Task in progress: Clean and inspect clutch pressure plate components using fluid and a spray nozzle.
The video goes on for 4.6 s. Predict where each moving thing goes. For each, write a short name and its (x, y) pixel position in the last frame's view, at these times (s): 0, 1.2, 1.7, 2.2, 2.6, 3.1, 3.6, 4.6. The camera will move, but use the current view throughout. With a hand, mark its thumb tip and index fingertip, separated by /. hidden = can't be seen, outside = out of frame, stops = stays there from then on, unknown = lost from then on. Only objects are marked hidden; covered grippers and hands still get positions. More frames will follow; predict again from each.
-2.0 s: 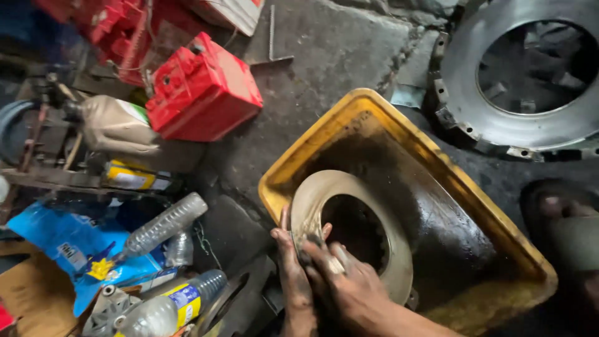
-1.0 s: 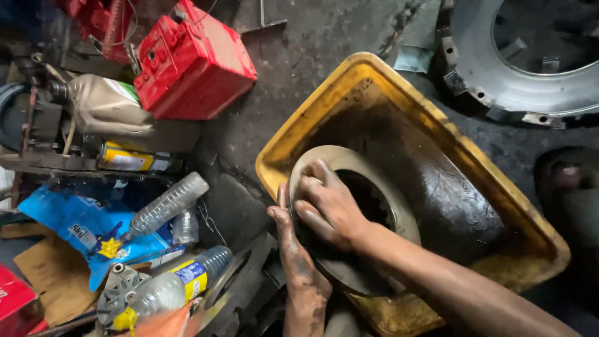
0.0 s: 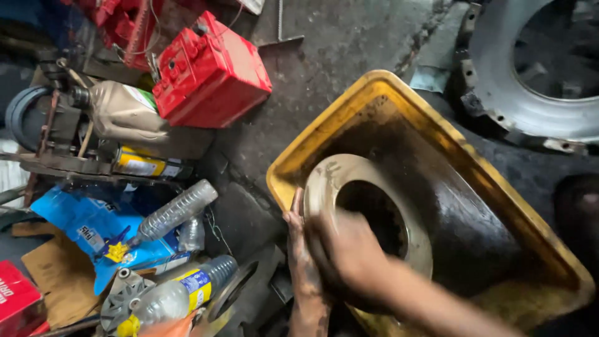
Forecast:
metal clutch pressure plate ring: (369, 229) (382, 236) (372, 230) (372, 234) (369, 232) (367, 230) (365, 227) (372, 223)
dark scrubbing rag: hidden (366, 165) (445, 203) (443, 197) (433, 208) (408, 209) (401, 194) (353, 273)
left hand: (308, 230)/(292, 192) (332, 252)/(304, 200) (298, 209)/(308, 182) (311, 206)/(312, 181) (313, 208)/(313, 185) (314, 203)/(310, 180) (313, 205)/(314, 181) (290, 216)/(317, 182)
right hand: (312, 204)/(312, 181) (374, 147)/(376, 149) (449, 167)/(436, 184) (432, 181)/(432, 191) (435, 176)/(423, 187) (421, 199)/(411, 190) (398, 201)/(396, 186) (367, 289)/(352, 262)

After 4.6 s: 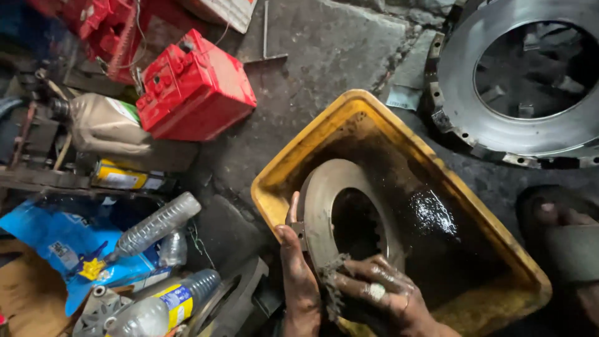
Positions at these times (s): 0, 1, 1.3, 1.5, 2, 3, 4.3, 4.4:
metal clutch pressure plate ring: (353, 234) (348, 243) (355, 246) (351, 246) (348, 244) (351, 242) stops
dark scrubbing rag: (335, 284) (449, 228) (453, 256) (420, 281) (416, 182) (444, 252) (335, 200) (326, 202)
left hand: (273, 227)/(301, 195) (291, 224)/(300, 192) (303, 226)/(306, 196) (298, 225)/(302, 195) (301, 223)/(302, 195) (300, 221)/(301, 196) (286, 223)/(305, 194) (284, 222)/(305, 194)
right hand: (349, 299)/(334, 272) (455, 260)/(445, 243) (450, 278)/(445, 268) (442, 285)/(424, 263) (424, 216)/(411, 195) (452, 279)/(438, 248) (343, 209)/(330, 195) (330, 236)/(324, 198)

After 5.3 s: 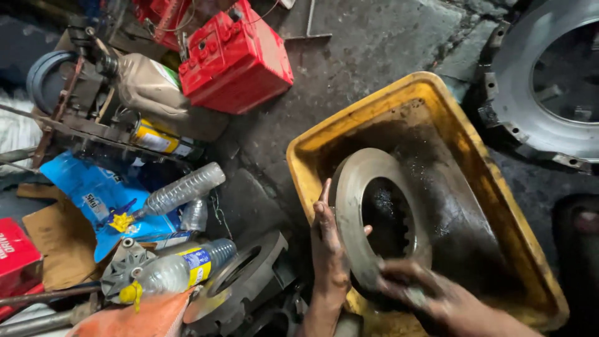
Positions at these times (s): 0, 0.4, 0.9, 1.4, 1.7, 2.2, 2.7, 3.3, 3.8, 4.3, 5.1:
metal clutch pressure plate ring: (382, 225) (378, 235) (389, 226) (401, 234) (415, 242) (439, 259) (374, 245) (334, 224) (331, 233) (347, 228) (355, 231)
dark scrubbing rag: (393, 292) (408, 208) (369, 283) (402, 303) (440, 293) (505, 277) (423, 188) (360, 143) (354, 205) (369, 205) (346, 268)
left hand: (312, 206)/(330, 178) (317, 206)/(328, 180) (334, 192)/(343, 171) (351, 200)/(334, 175) (397, 203)/(383, 180) (419, 291)/(433, 241) (365, 291)/(369, 229) (309, 234)/(301, 196) (270, 241)/(304, 196) (299, 248)/(318, 202) (288, 247)/(316, 223)
right hand: (401, 297)/(376, 270) (411, 214)/(407, 185) (371, 317)/(369, 301) (389, 316)/(406, 287) (428, 296)/(425, 279) (487, 273)/(476, 236) (403, 189)/(394, 171) (337, 127)/(355, 121) (355, 220)/(346, 184) (371, 217)/(362, 180) (360, 285)/(331, 253)

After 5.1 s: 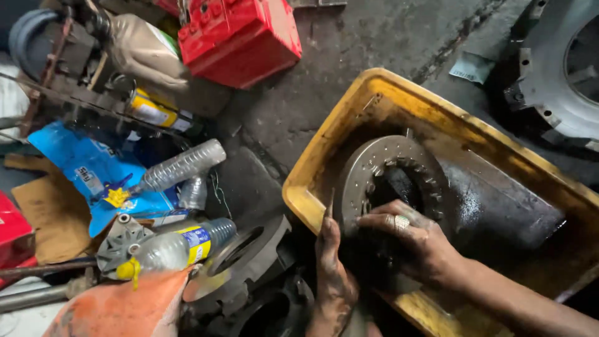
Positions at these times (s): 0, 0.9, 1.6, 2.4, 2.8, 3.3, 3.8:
dark scrubbing rag: (379, 243) (382, 209) (379, 221) (399, 230) (383, 227) (388, 217) (384, 214)
left hand: (321, 220)/(348, 196) (316, 220)/(339, 203) (318, 216)/(335, 203) (315, 211)/(333, 200) (320, 206)/(337, 200) (323, 203)/(338, 198) (320, 210)/(334, 201)
right hand: (392, 261)/(365, 228) (369, 220)/(371, 199) (372, 234)/(360, 217) (398, 234)/(377, 220) (368, 220)/(361, 201) (376, 221)/(363, 186) (373, 215)/(357, 186)

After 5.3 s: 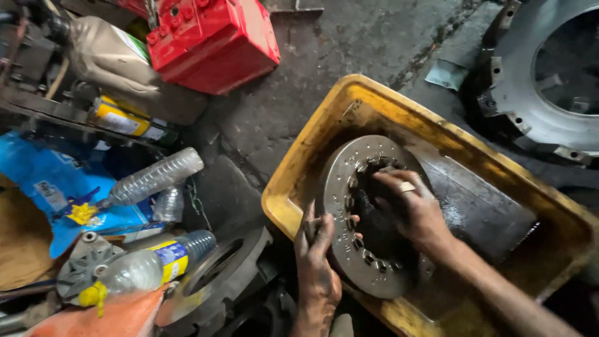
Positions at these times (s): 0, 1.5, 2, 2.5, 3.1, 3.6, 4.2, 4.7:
metal clutch pressure plate ring: (377, 215) hidden hidden (282, 233) (391, 234) (387, 240) (382, 241) (401, 244)
dark scrubbing rag: (388, 195) hidden hidden hidden (428, 241) (416, 263) (411, 261) (426, 261)

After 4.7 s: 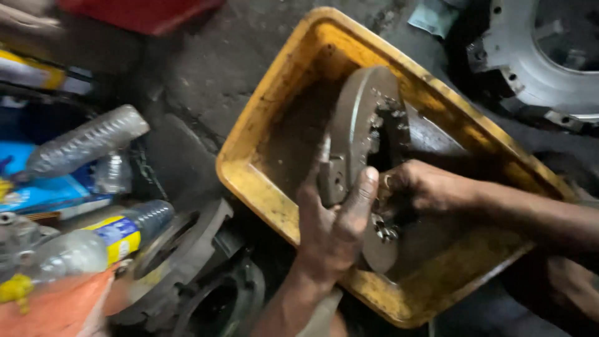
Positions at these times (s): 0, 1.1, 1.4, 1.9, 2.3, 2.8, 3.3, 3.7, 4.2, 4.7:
metal clutch pressure plate ring: (370, 167) (371, 155) (375, 153) (375, 162) (378, 162) (380, 159) (368, 166) (371, 176) (365, 160) (366, 163)
dark scrubbing rag: (395, 201) (421, 227) (421, 168) (435, 209) (425, 181) (419, 202) (410, 219) (403, 246) (402, 180) (431, 169)
left hand: (368, 170)/(362, 146) (342, 149)/(338, 136) (345, 150)/(340, 138) (339, 158)/(335, 150) (341, 160)/(337, 149) (346, 160)/(344, 148) (336, 169)/(331, 155) (332, 170)/(339, 158) (344, 174)/(353, 160) (344, 192)/(342, 161)
right hand: (388, 212)/(382, 207) (416, 211)/(416, 200) (414, 178)/(417, 171) (415, 212)/(418, 202) (415, 185)/(420, 176) (423, 208)/(422, 189) (411, 210)/(416, 203) (411, 213)/(417, 197) (401, 200)/(406, 188) (437, 185)/(446, 171)

